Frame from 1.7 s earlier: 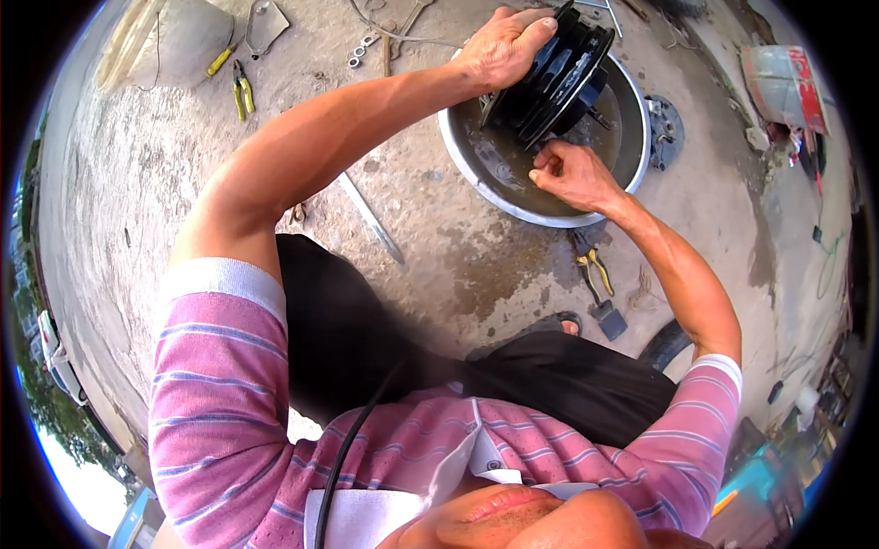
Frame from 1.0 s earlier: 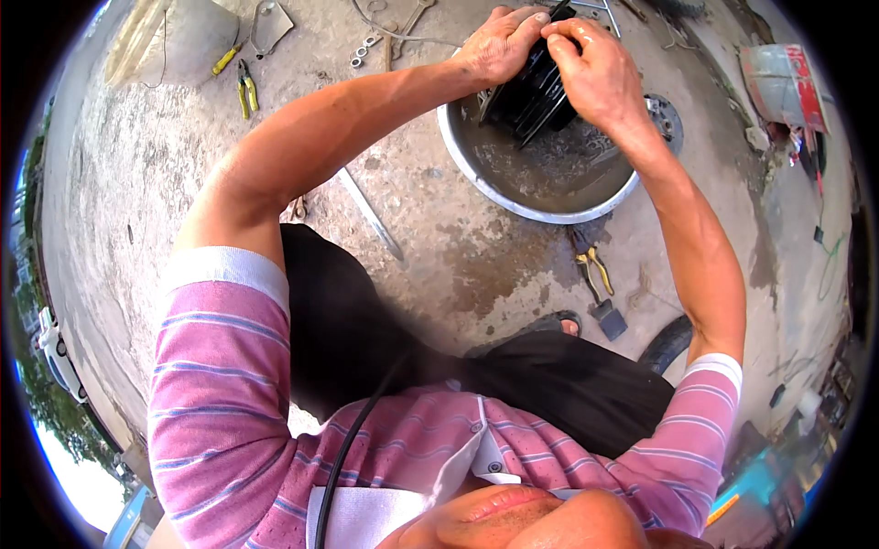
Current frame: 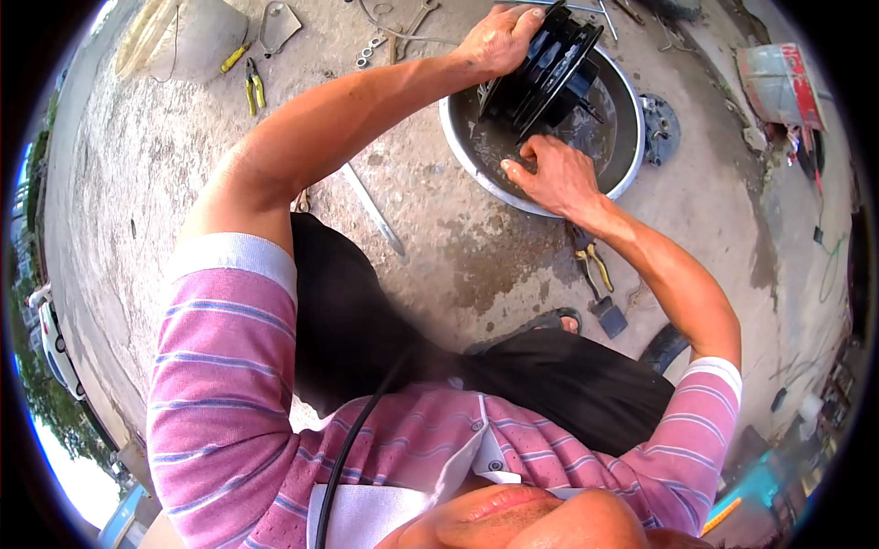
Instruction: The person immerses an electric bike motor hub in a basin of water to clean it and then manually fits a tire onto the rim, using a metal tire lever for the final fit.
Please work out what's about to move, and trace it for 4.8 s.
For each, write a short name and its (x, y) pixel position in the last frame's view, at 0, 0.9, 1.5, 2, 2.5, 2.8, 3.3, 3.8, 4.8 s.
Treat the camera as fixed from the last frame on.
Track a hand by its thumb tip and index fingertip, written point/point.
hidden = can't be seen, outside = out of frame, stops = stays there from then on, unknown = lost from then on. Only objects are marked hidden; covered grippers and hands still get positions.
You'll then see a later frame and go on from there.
black motor hub wheel: (541, 74) (558, 75) (553, 72) (556, 83) (559, 76) (562, 79) (559, 78) (558, 80) (534, 92)
left hand: (534, 11)/(533, 10) (550, 35)/(544, 19) (553, 40)/(546, 20) (557, 41)/(550, 25) (556, 34)/(558, 27) (558, 30)/(553, 19) (553, 31)/(549, 16) (556, 36)/(549, 18) (510, 66)/(508, 44)
right hand: (506, 169)/(527, 160) (575, 68)/(593, 95) (543, 145)/(555, 131) (570, 134)/(572, 146) (536, 137)/(537, 78) (524, 200)/(515, 154) (526, 181)/(521, 151) (599, 125)/(602, 118) (570, 124)/(573, 121)

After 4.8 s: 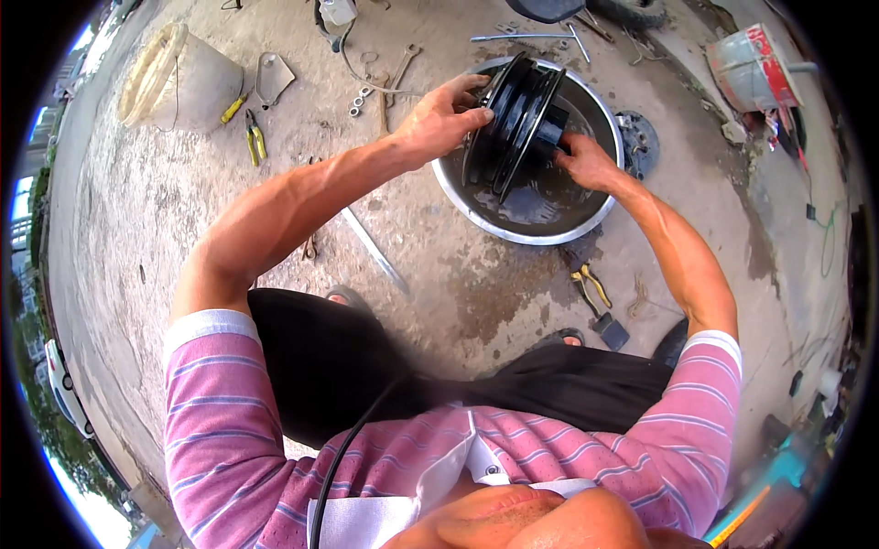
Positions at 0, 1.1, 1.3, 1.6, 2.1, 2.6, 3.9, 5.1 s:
black motor hub wheel: (518, 126) (478, 113) (452, 122) (363, 181) (352, 190) (354, 186) stops
round metal basin: (529, 154) (529, 154) (529, 154) (529, 154) (529, 154) (529, 154) (525, 155) (672, 222)
left hand: (490, 109)/(487, 87) (459, 89)/(434, 60) (412, 100)/(397, 63) (310, 161)/(316, 115) (302, 179)/(318, 141) (315, 156)/(323, 128) (448, 80)/(441, 96) (618, 135)/(607, 138)
right hand: (553, 154)/(556, 151) (513, 128)/(528, 139) (487, 137)/(511, 150) (388, 205)/(411, 212) (363, 213)/(387, 225) (371, 201)/(385, 212) (599, 205)/(595, 207) (723, 267)/(713, 276)

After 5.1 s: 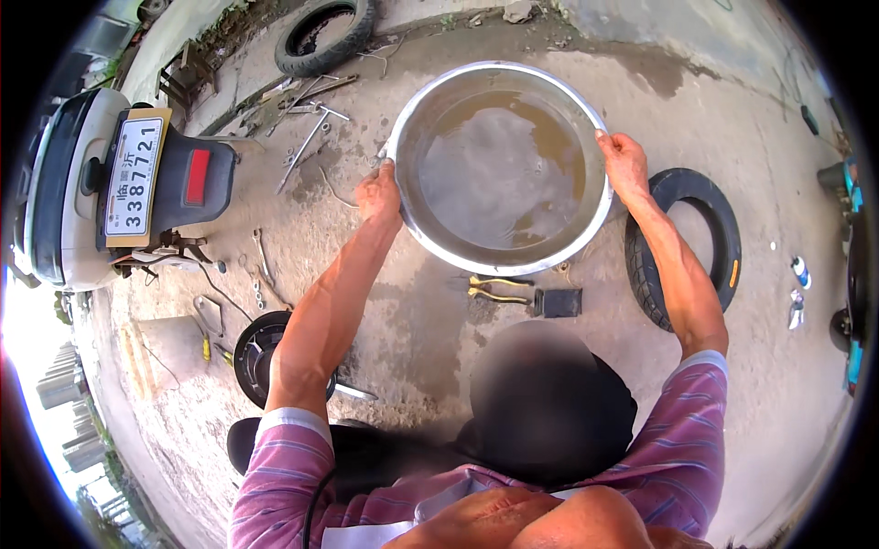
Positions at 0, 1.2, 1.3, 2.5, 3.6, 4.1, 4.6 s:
round metal basin: (499, 167) (521, 125) stops
black tire with yellow label: (684, 250) (683, 248) (680, 246) (225, 409) (244, 400) (249, 398) (255, 389)
left hand: (390, 162)/(394, 168) (429, 220)/(431, 220) (423, 227)/(425, 226) (217, 383)/(233, 371) (236, 406)/(241, 394) stops
right hand: (600, 135)/(606, 152) (654, 220)/(668, 225) (653, 218)/(666, 227) (320, 449)/(298, 409) (329, 422)/(308, 404) (265, 304)/(255, 280) (268, 281)/(291, 278)

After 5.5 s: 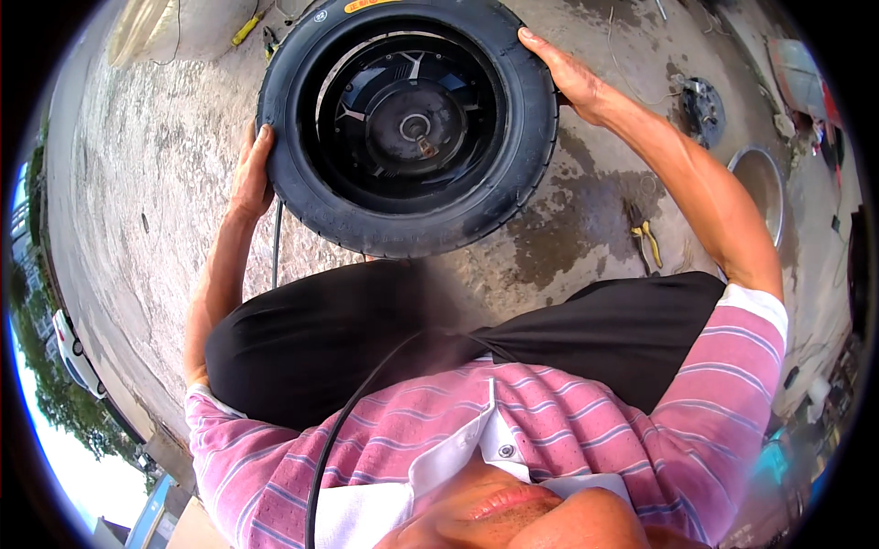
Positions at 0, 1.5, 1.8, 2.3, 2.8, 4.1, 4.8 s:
black tire with yellow label: (408, 117) (407, 119) (405, 117) outside (377, 90) (398, 120) (398, 118)
left hand: (267, 125)/(275, 113) (266, 114)/(297, 121) (270, 108)/(300, 117) (47, 160)/(69, 114) (202, 94)/(239, 55) (256, 121)/(295, 112) (256, 123)/(296, 120)
right hand: (521, 37)/(505, 43) (506, 4)/(494, 44) (511, 4)/(509, 35) unknown

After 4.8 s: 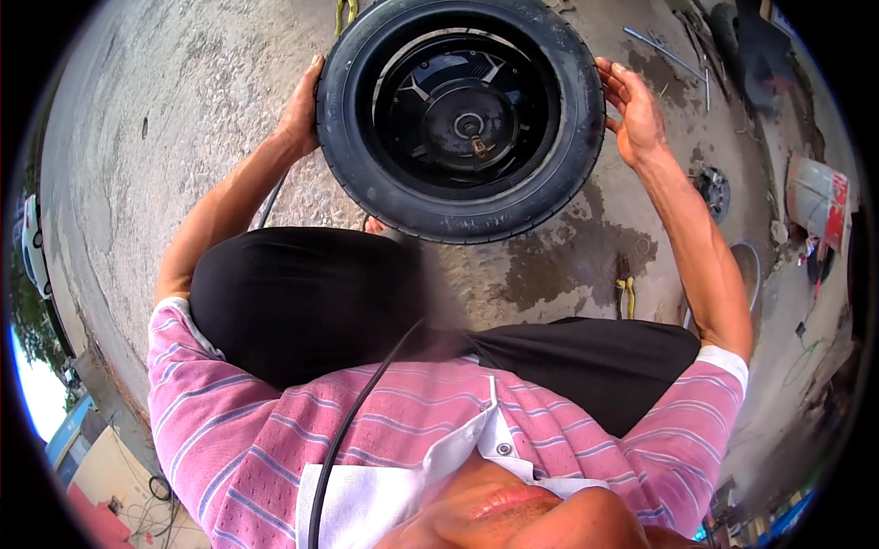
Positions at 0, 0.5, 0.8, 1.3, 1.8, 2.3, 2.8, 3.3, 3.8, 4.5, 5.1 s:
left hand: (318, 60)/(356, 74) (313, 61)/(355, 74) (313, 60)/(356, 74) (313, 63)/(354, 74) (319, 55)/(360, 70) (322, 60)/(353, 71) (322, 59)/(356, 71) (321, 59)/(355, 75) (319, 59)/(352, 70) (336, 48)/(374, 68) (323, 52)/(367, 70)
right hand: (619, 66)/(595, 61) (602, 85)/(581, 90) (605, 84)/(567, 86) (603, 84)/(567, 82) (610, 82)/(573, 79) (614, 85)/(578, 80) (614, 85)/(577, 81) (613, 85)/(578, 82) (614, 84)/(578, 82) (611, 62)/(575, 71) (603, 36)/(570, 53)

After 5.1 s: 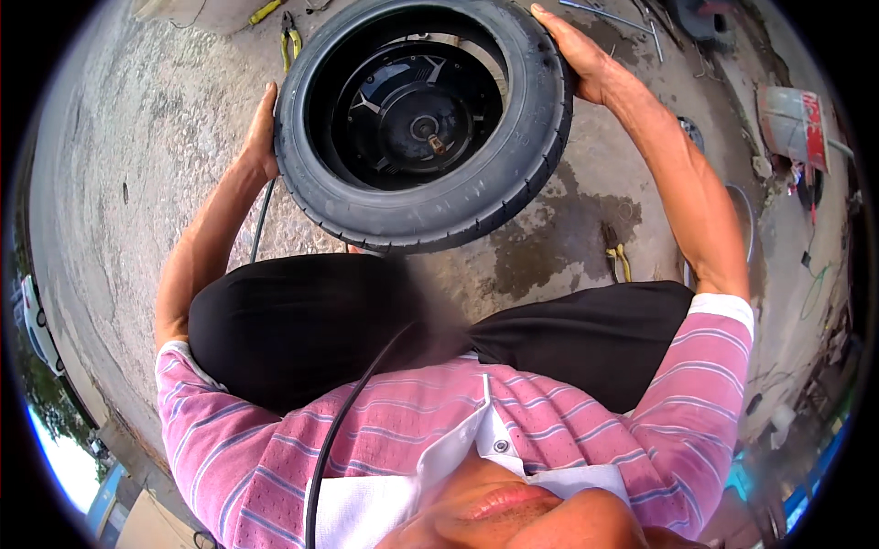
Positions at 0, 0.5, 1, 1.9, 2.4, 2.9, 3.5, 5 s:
black tire with yellow label: (422, 113) (437, 75) (450, 77) (468, 68) (463, 66) (459, 69) (456, 67) (427, 38)
left hand: (276, 86)/(320, 95) (277, 76)/(325, 79) (287, 81)/(338, 84) (302, 101)/(354, 108) unknown
right hand: (535, 11)/(508, 36) outside/(554, 0) (581, 1)/(569, 9) outside outside outside outside outside

